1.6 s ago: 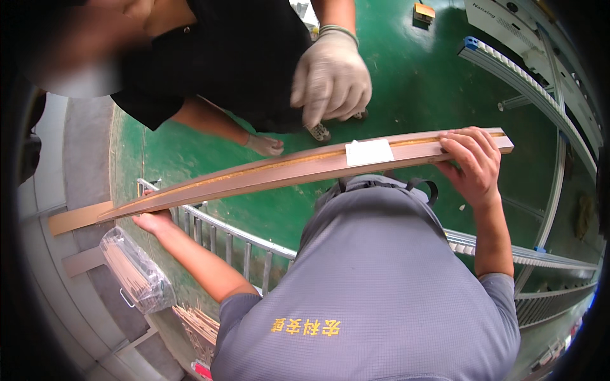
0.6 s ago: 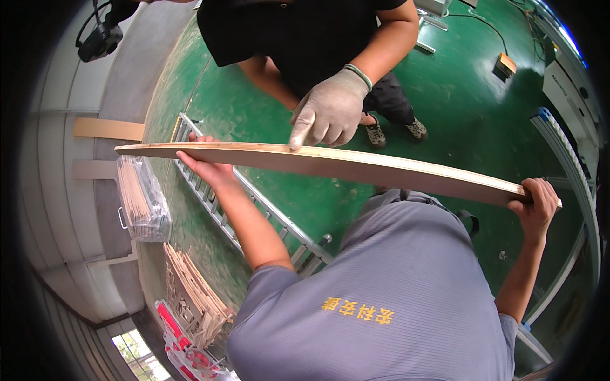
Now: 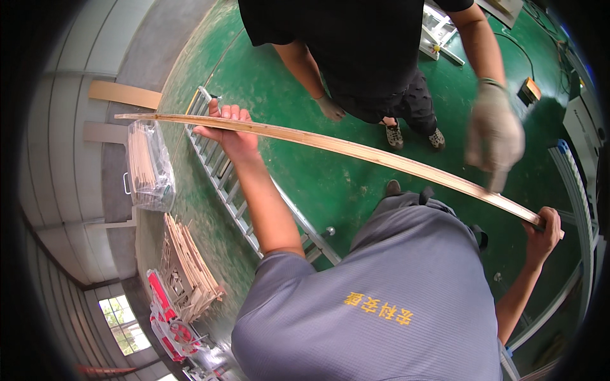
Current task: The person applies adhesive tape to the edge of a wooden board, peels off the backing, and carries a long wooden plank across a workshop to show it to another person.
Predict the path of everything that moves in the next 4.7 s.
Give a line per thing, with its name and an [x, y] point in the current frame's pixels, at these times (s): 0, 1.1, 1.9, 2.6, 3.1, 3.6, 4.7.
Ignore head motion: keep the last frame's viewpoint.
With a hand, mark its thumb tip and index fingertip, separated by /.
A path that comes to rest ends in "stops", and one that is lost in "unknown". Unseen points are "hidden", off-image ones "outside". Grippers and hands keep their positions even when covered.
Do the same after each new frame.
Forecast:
long narrow brown wooden plank: [319, 142] [308, 134] [326, 117] [314, 120] [319, 86] [276, 21] hidden
left hand: [191, 135]/[211, 102] [194, 113]/[199, 99] [228, 94]/[236, 87] [229, 95]/[237, 86] [241, 75]/[254, 62] [296, 104]/[294, 100] [346, 193]/[345, 197]
right hand: [523, 219]/[543, 214] [522, 215]/[535, 201] [518, 211]/[533, 196] [517, 210]/[532, 196] [517, 198]/[529, 188] [517, 190]/[527, 165] [458, 253]/[459, 254]

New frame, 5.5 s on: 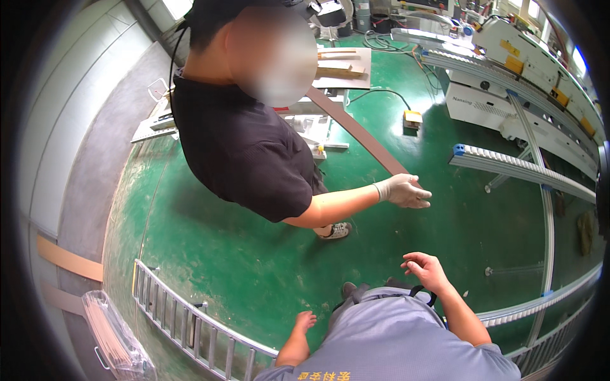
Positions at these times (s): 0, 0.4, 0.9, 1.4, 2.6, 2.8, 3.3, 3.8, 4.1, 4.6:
long narrow brown wooden plank: [322, 100] [322, 100] [345, 85] [322, 79] [334, 72] [323, 76] [331, 41] [348, 65] [354, 70] [359, 69]
left hand: [311, 311]/[312, 312] [307, 308]/[307, 308] [321, 299]/[317, 296] [348, 291]/[352, 293] [381, 139]/[373, 111] [415, 116]/[418, 89] [381, 133]/[389, 111] [371, 130]/[381, 109] [377, 133]/[391, 109] [400, 137]/[416, 116]
right hand: [409, 264]/[405, 258] [432, 212]/[432, 195] [391, 159]/[381, 143] [368, 150]/[365, 133] [377, 131]/[361, 128] [372, 134]/[355, 135] [402, 129]/[383, 125] [409, 130]/[390, 123] [414, 139]/[394, 120] [418, 136]/[399, 119]

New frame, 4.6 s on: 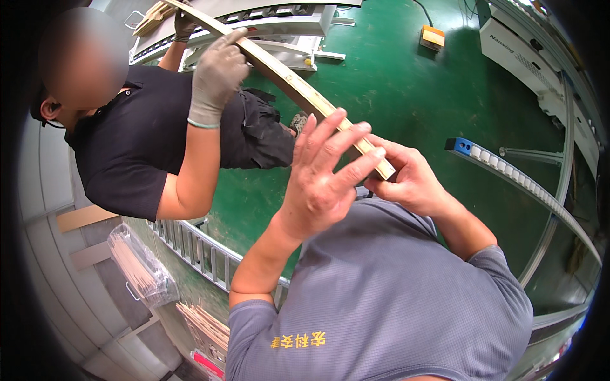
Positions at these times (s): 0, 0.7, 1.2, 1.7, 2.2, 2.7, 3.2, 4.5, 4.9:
long narrow brown wooden plank: [259, 55] [243, 40] [230, 34] [238, 31] [246, 44] [274, 38] [306, 19] [268, 6] [262, 9]
left hand: [338, 175]/[376, 152] [385, 180]/[415, 173] [313, 137]/[301, 105] [360, 142]/[359, 117] [366, 152]/[371, 132] [365, 117]/[384, 114] [305, 42]/[326, 44] [276, 13]/[263, 14] [269, 13]/[264, 0]
right hand: [368, 184]/[353, 134] [377, 171]/[372, 140] [388, 165]/[378, 126] [386, 176]/[373, 136] [389, 185]/[380, 148] [434, 166]/[425, 148] [491, 126]/[492, 112] [443, 34]/[442, 23] [378, 18]/[374, 1]

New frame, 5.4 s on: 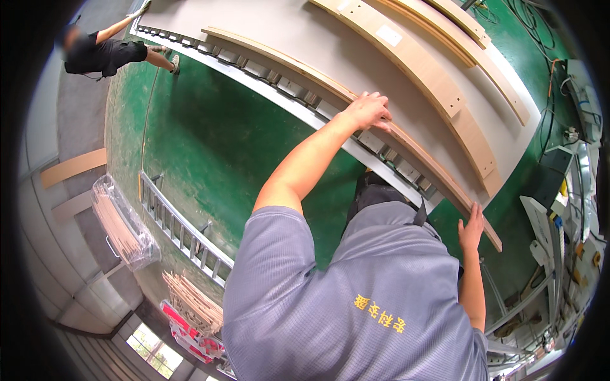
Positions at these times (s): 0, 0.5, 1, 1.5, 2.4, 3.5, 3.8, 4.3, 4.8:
long narrow brown wooden plank: [367, 108] [377, 105] [368, 102] [356, 90] [290, 62] [219, 32] stops
left hand: [386, 130]/[387, 118] [393, 124]/[394, 98] [387, 125]/[388, 97] [367, 91]/[371, 88] [291, 58]/[272, 61] [375, 122]/[374, 101] [305, 226]/[304, 224] [296, 233]/[298, 231] [251, 221]/[253, 218]
right hand: [462, 221]/[477, 203] [457, 212]/[476, 192] [461, 207]/[471, 196] [467, 241]/[481, 221] [443, 208]/[456, 186] [436, 249]/[453, 244] [455, 164]/[465, 152] [300, 135]/[301, 129] [301, 91]/[307, 68]

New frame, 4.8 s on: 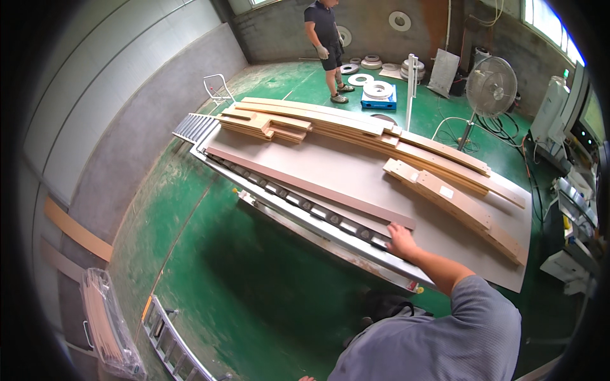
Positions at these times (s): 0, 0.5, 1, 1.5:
long narrow brown wooden plank: [305, 187] [277, 178] [206, 164] [149, 136]
left hand: [312, 372]/[313, 370] [279, 331]/[281, 330] [235, 295]/[238, 297] [179, 196]/[177, 188]
right hand: [386, 246]/[389, 227] [375, 233]/[382, 221] [269, 237]/[281, 234] [171, 179]/[173, 179]

